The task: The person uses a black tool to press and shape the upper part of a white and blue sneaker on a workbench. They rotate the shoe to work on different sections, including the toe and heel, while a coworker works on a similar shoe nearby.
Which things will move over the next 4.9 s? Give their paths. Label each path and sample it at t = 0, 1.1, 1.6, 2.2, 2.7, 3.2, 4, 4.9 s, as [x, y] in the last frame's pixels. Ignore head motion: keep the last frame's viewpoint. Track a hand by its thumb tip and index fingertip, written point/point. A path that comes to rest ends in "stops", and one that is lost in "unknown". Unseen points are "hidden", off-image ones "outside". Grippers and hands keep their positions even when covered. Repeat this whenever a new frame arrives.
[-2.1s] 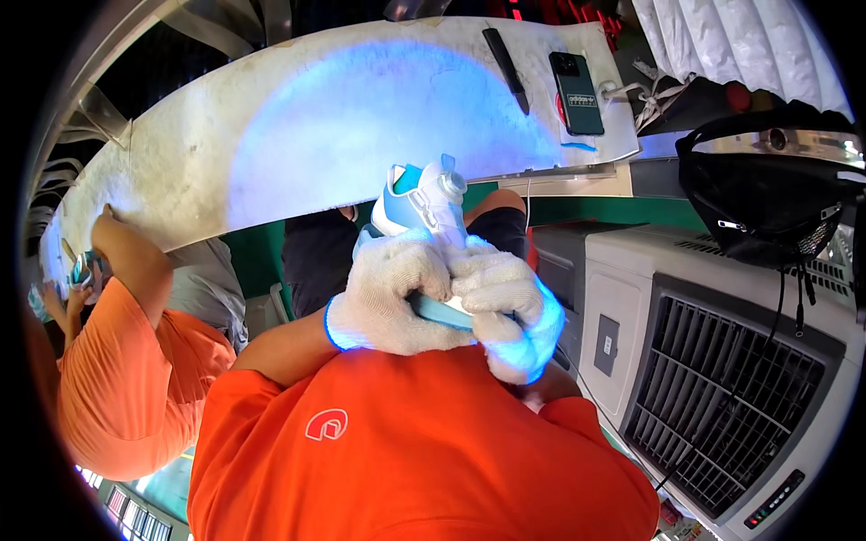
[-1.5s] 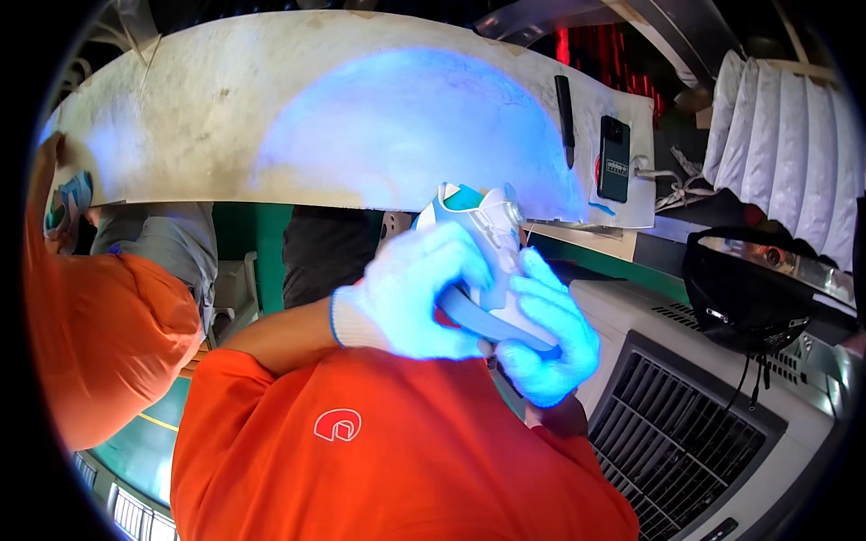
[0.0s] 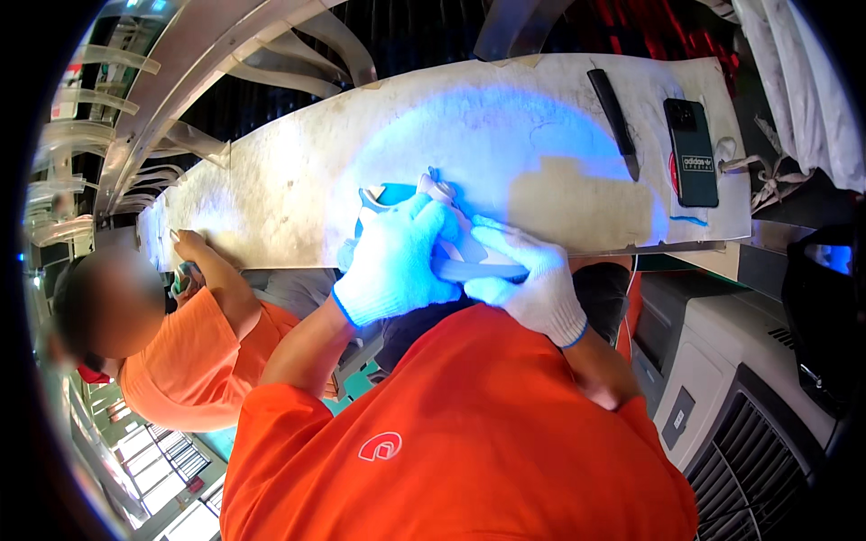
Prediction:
white and blue sneaker: [447, 241] [419, 237] [493, 198] [526, 233] [510, 233] [529, 225] [459, 288] [456, 310]
left hand: [453, 281]/[448, 238] [365, 216]/[357, 166] [434, 267]/[437, 175] [486, 289]/[506, 179] [492, 273]/[499, 202] [488, 268]/[512, 171] [474, 330]/[449, 241] [456, 362]/[441, 319]
right hand: [469, 281]/[479, 225] [471, 321]/[521, 207] [556, 144]/[521, 147] [548, 227]/[543, 136] [549, 233]/[546, 145] [529, 229]/[534, 97] [454, 376]/[469, 323] [461, 377]/[459, 329]

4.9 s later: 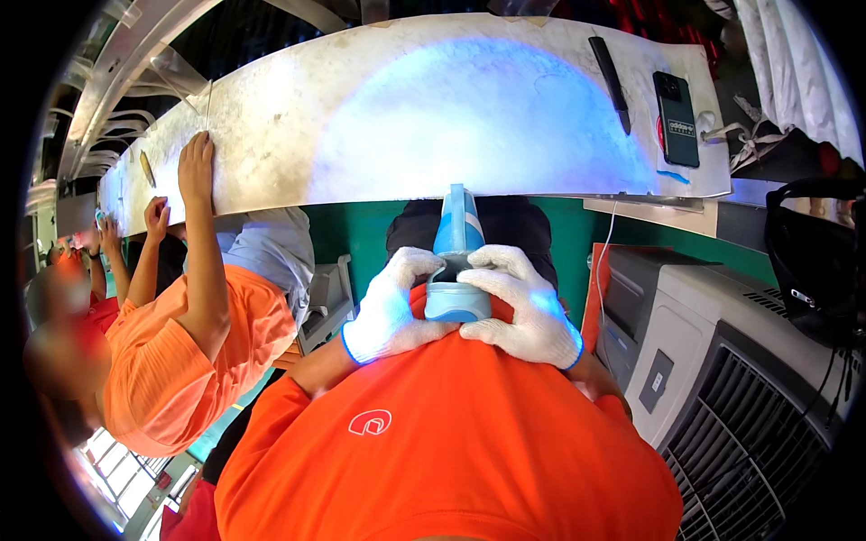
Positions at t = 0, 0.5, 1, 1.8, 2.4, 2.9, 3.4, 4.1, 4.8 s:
white and blue sneaker: [457, 260] [454, 245] [455, 247] [452, 240] [457, 240] [474, 238] [474, 242] [463, 256] [377, 244]
left hand: [452, 321]/[439, 271] [443, 306]/[422, 231] [450, 305]/[431, 250] [451, 290]/[425, 247] [448, 294]/[425, 217] [477, 285]/[478, 234] [479, 278]/[465, 201] [465, 305]/[455, 241] [393, 314]/[348, 221]
right hand: [466, 332]/[466, 276] [460, 302]/[471, 250] [461, 299]/[473, 251] [455, 284]/[469, 245] [465, 281]/[491, 238] [496, 283]/[487, 231] [500, 282]/[487, 230] [480, 295]/[473, 237] [414, 305]/[369, 179]

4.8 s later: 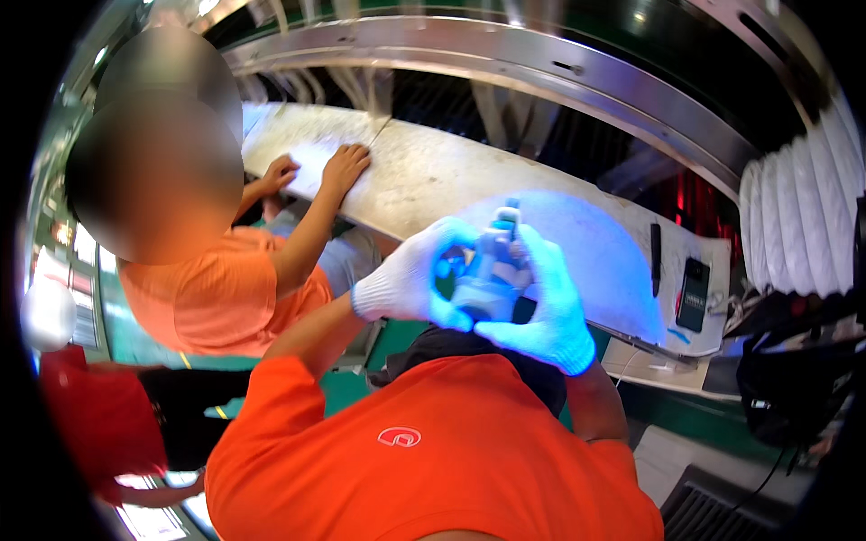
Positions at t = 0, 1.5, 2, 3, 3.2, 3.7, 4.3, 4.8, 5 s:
white and blue sneaker: [492, 270] [463, 261] [486, 296] [474, 238] [476, 235] [475, 234] [475, 243] [466, 245] [460, 244]
black hand tool: [656, 258] [656, 258] [656, 258] [656, 258] [656, 258] [639, 252] [573, 245] [495, 209] [485, 207]
left hand: [467, 327]/[477, 251] [463, 323]/[487, 242] [354, 315]/[315, 261] [464, 286]/[479, 218] [455, 270]/[467, 209] [453, 281]/[460, 211] [450, 292]/[459, 221] stops
right hand: [488, 324]/[522, 226] [456, 328]/[499, 243] [484, 351]/[524, 267] [468, 270]/[505, 202] [637, 256]/[651, 230] [622, 253]/[643, 241] [571, 235]/[586, 220] [523, 176]/[513, 179] [511, 172]/[502, 180]

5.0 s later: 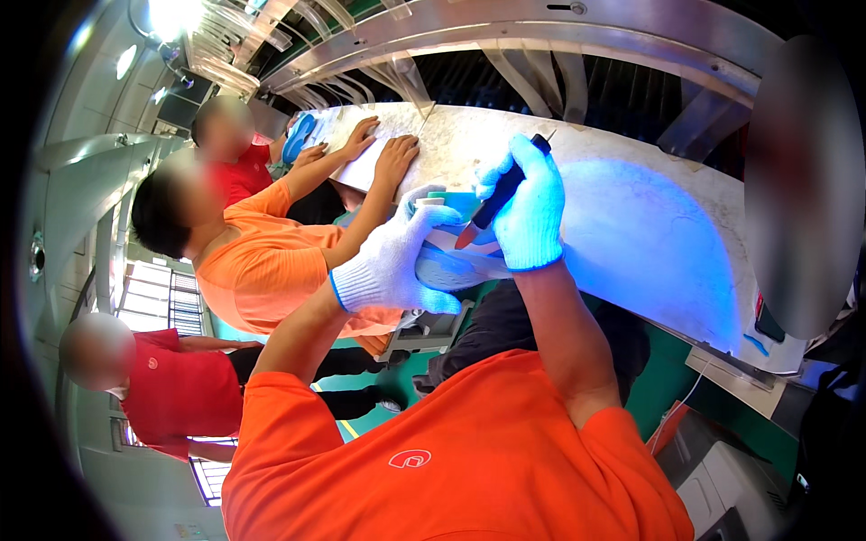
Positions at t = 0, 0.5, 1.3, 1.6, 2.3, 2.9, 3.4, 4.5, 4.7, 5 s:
white and blue sneaker: [460, 246] [454, 246] [462, 247] [463, 246] [466, 243] [465, 237] [512, 227] [552, 221] [547, 221] [543, 223]
black hand tool: [503, 191] [502, 191] [516, 202] [519, 205] [524, 207] [523, 200] hidden [704, 269] stops
left hand: [451, 303]/[456, 216] [457, 301]/[467, 215] [451, 318]/[449, 225] [453, 311]/[450, 224] [451, 265]/[440, 229] [467, 275]/[446, 187] [512, 263]/[483, 194] [535, 246]/[523, 160] [541, 253]/[519, 163] [543, 250]/[523, 170]
right hand: [519, 140]/[508, 152] [523, 135]/[518, 161] [539, 156]/[528, 176] [546, 164]/[534, 180] [532, 166]/[526, 191] [527, 162]/[523, 179] [539, 256]/[567, 198] [692, 242]/[729, 225] [575, 264]/[617, 201] [553, 263]/[581, 217]

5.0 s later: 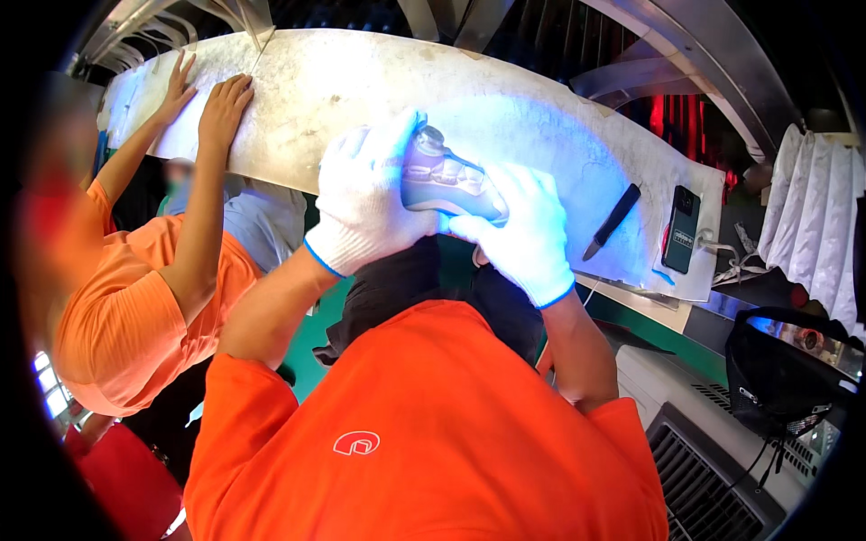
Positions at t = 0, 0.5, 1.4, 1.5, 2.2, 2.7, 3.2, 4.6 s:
white and blue sneaker: [440, 180] [445, 185] [442, 175] [444, 173] [446, 191] [443, 190] [438, 186] [495, 277]
black hand tool: [613, 220] [613, 220] [613, 220] [613, 220] [547, 222] [530, 219] [529, 213] [579, 323]
left hand: [441, 213]/[419, 115] [435, 225]/[440, 125] [476, 239]/[503, 189] [481, 232]/[504, 187] [494, 233]/[507, 198] [490, 239]/[509, 198] [489, 235]/[507, 202] [530, 303]/[528, 285]
right hand: [455, 226]/[484, 168] [472, 236]/[478, 165] [501, 241]/[486, 195] [502, 233]/[482, 193] [565, 177]/[550, 192] [517, 168]/[505, 187] [506, 176]/[500, 183] [618, 282]/[584, 306]

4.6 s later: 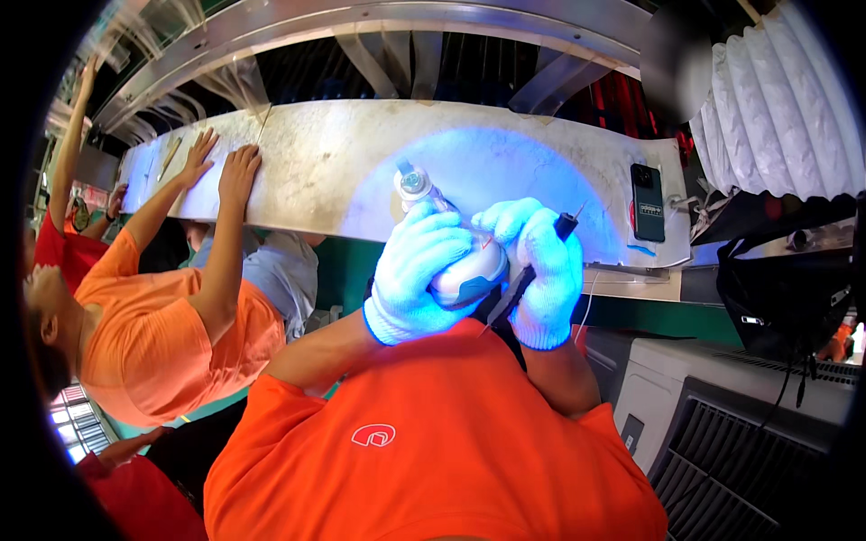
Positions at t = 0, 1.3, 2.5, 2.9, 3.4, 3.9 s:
white and blue sneaker: [447, 243] [448, 256] [467, 238] [389, 241] [394, 254] [402, 262]
black hand tool: [529, 272] [512, 300] [547, 283] [533, 255] [477, 206] [485, 215]
left hand: [489, 269]/[474, 244] [496, 305]/[495, 289] [523, 299]/[532, 274] [386, 306]/[372, 258] [396, 323]/[384, 280] [407, 323]/[395, 286]
right hand: [544, 222]/[529, 255] [479, 265]/[482, 259] [511, 248]/[528, 247] [525, 204]/[518, 219] [445, 161]/[439, 171] [458, 170]/[456, 177]

